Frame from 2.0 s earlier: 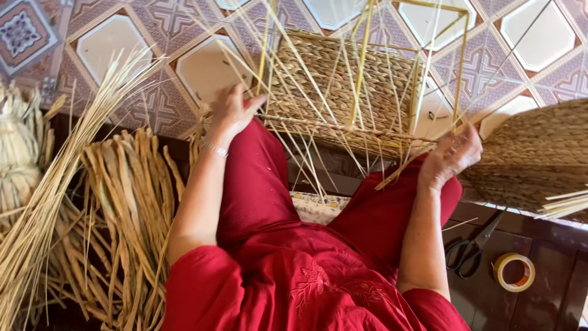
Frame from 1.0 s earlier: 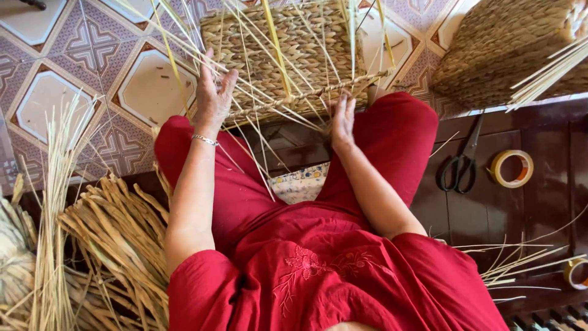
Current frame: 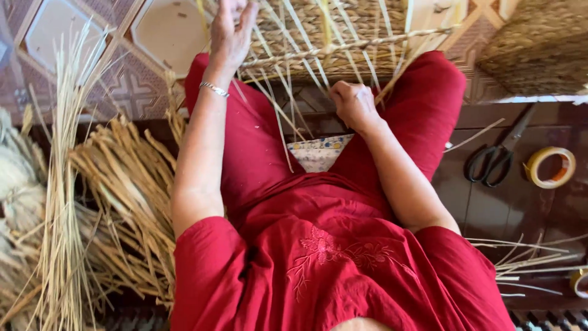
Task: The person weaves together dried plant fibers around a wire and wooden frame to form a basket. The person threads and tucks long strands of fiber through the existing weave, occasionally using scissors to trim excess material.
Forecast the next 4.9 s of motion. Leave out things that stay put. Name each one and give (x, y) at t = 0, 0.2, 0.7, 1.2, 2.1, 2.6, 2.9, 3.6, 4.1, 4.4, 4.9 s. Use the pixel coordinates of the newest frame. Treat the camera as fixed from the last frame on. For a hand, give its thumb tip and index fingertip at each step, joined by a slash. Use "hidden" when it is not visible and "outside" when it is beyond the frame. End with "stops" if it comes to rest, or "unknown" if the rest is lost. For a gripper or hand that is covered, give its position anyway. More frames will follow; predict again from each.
wire-framed woven basket: (326, 23) (327, 37) (327, 36) (319, 31) outside outside outside outside (297, 12) (280, 33) (290, 15)
left hand: (254, 8)/outside (256, 16)/(248, 18) unknown
right hand: (335, 92)/(336, 92) (335, 85)/(337, 86) (330, 82)/(332, 83) (297, 103)/(301, 96) (281, 96)/(287, 95) (295, 120)/(297, 108) (432, 51)/(456, 38) (402, 63)/(430, 50) (382, 69)/(392, 58) (390, 61)/(402, 33) (383, 42)/(393, 13)

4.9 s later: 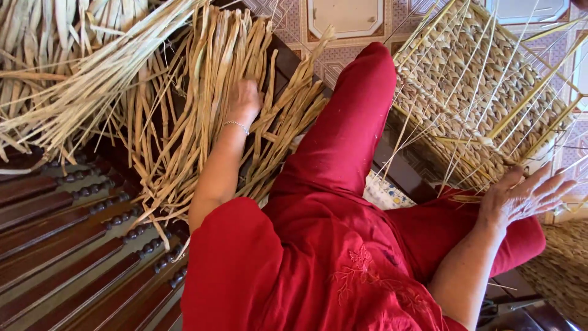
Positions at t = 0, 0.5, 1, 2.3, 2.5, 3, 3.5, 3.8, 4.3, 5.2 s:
wire-framed woven basket: (482, 92) (487, 88) (516, 111) (505, 67) (505, 68) (510, 71) (519, 75) (515, 71) (522, 77) (537, 104)
dried fiber strand: hidden (273, 95) (353, 145) (373, 165) (376, 149) (401, 150) (406, 150) (406, 151) (403, 152) (388, 171)
left hand: (259, 95)/(253, 87) (277, 96)/(276, 97) (399, 99)/(405, 94) (402, 61)/(409, 63) (393, 52)/(393, 56) (380, 43)/(368, 44) (407, 77)/(421, 65) (408, 70)/(419, 68) (418, 85)/(423, 75) (408, 104)/(429, 99)
right hand: (522, 174)/(552, 165) (521, 174)/(561, 166) (415, 134)/(414, 116) (430, 84)/(422, 94) (426, 82)/(421, 84) (418, 81)/(423, 78) (426, 71)/(441, 53) (431, 71)/(434, 70) (441, 79)/(449, 69) (456, 110)/(456, 111)

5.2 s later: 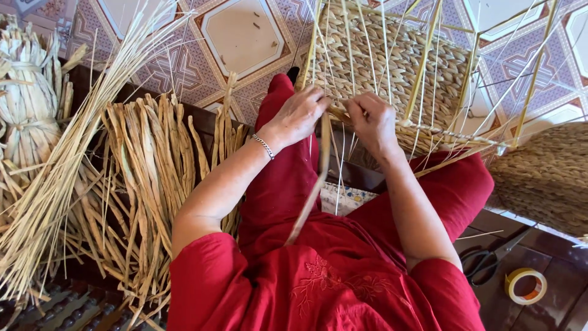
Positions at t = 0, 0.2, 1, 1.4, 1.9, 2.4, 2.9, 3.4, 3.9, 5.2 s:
wire-framed woven basket: (400, 74) (402, 73) (407, 76) (413, 79) (413, 84) (413, 85) (418, 84) (414, 84) (414, 82) (372, 96)
dried fiber strand: (322, 175) (321, 161) (294, 35) (385, 62) (378, 72) (397, 132) (418, 130) (342, 65) (346, 67) (347, 149)
left hand: (314, 110)/(327, 100) (318, 103)/(325, 91) (325, 103)/(332, 88) (326, 100)/(329, 92) (328, 103)/(326, 93) (332, 100)/(343, 92) (333, 110)/(341, 105) (340, 104)/(337, 96) (347, 102)/(345, 99) (218, 144)/(217, 143)
right hand: (346, 102)/(347, 102) (330, 102)/(328, 95) (330, 110)/(326, 98) (366, 88)/(378, 58) (351, 114)/(359, 115) (359, 143)/(370, 137) (366, 109)/(364, 99) (348, 108)/(348, 101) (357, 107)/(361, 113) (357, 111)/(359, 108)

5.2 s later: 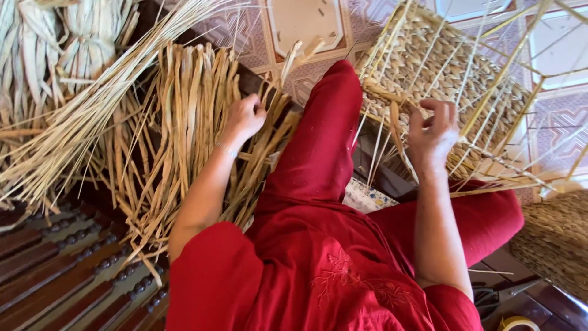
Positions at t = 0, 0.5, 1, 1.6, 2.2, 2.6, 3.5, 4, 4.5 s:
wire-framed woven basket: (450, 92) (460, 101) (460, 101) (481, 92) (489, 85) (491, 90) (494, 93) (498, 98) (493, 99)
dried fiber strand: (400, 143) (417, 170) (417, 170) (414, 163) (408, 143) (418, 168) (450, 66) (508, 114) (492, 125)
long dried fiber strand: (271, 97) (296, 120) (418, 160) (520, 215) (522, 188) (508, 209) (491, 221) (494, 224) (483, 226)
left hand: (261, 111)/(259, 110) (278, 132)/(274, 131) (341, 141)/(341, 126) (404, 98)/(402, 94) (407, 102)/(410, 97) (405, 90)/(434, 74) (414, 97)/(416, 86) (418, 118)/(415, 118) (425, 113)/(409, 115)
right hand: (416, 108)/(419, 105) (346, 110)/(340, 92) (575, 157)/(546, 143) (453, 112)/(454, 112) (416, 103)/(427, 104) (419, 134)/(422, 116) (432, 116)/(430, 107) (444, 116)/(453, 106) (433, 139)/(436, 144)

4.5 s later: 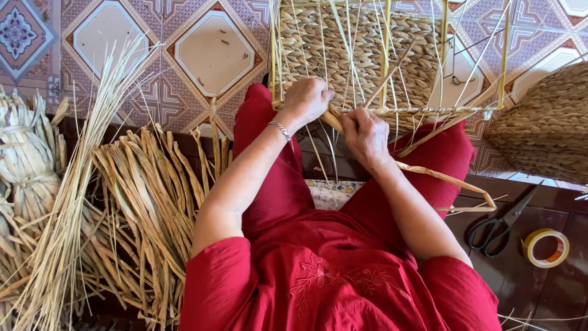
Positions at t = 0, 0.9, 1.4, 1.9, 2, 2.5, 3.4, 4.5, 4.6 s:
dried fiber strand: (386, 78) (355, 73) (329, 107) (339, 86) (343, 77) (323, 106) (369, 143) (331, 109) (332, 110)
long dried fiber strand: (423, 171) (422, 172) (448, 157) (469, 144) (423, 136) (340, 105) (460, 167) (463, 174) (461, 172)
left hand: (333, 93)/(321, 102) (340, 93)/(335, 92) (338, 97)/(340, 89) (335, 101)/(335, 93) (335, 100)/(332, 94) (339, 104)/(333, 95) (338, 89)/(334, 68) (346, 106)/(350, 101) (350, 108)/(350, 100)
right hand: (343, 115)/(349, 119) (359, 109)/(350, 93) (366, 126)/(377, 127) (349, 118)/(345, 113) (351, 116)/(350, 104) (344, 107)/(337, 96) (361, 119)/(369, 112) (373, 95)/(369, 90) (372, 96)/(380, 95)

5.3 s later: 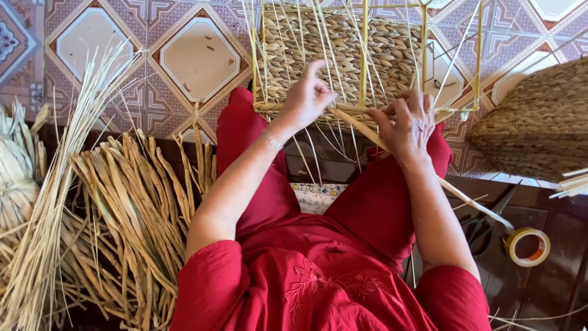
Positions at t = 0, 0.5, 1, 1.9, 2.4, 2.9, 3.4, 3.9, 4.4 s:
wire-framed woven basket: (351, 57) (336, 60) (316, 66) (314, 74) (314, 74) (331, 71) (344, 69) stops
long dried fiber strand: (427, 173) (396, 177) (349, 166) (356, 179) (356, 179) (356, 179) (400, 184) (401, 183) (416, 192)
pale dried fiber strand: hidden hidden (193, 175) (255, 166) (363, 180) (545, 223) (408, 159) (422, 144) (424, 162)
left hand: (331, 90)/(323, 62) (179, 122)/(178, 117) (184, 164)/(180, 166) (245, 175)/(243, 169) (189, 195)/(180, 190) (306, 105)/(306, 93) (310, 114)/(309, 113) (315, 110)/(313, 104) (312, 101)/(316, 101)
right hand: (370, 112)/(390, 116) (364, 115)/(376, 123) (353, 117)/(362, 123) (274, 141)/(264, 135) (458, 101)/(429, 96) (447, 193)/(461, 182) (327, 108)/(329, 105) (324, 111)/(333, 109) (333, 118)/(335, 105)

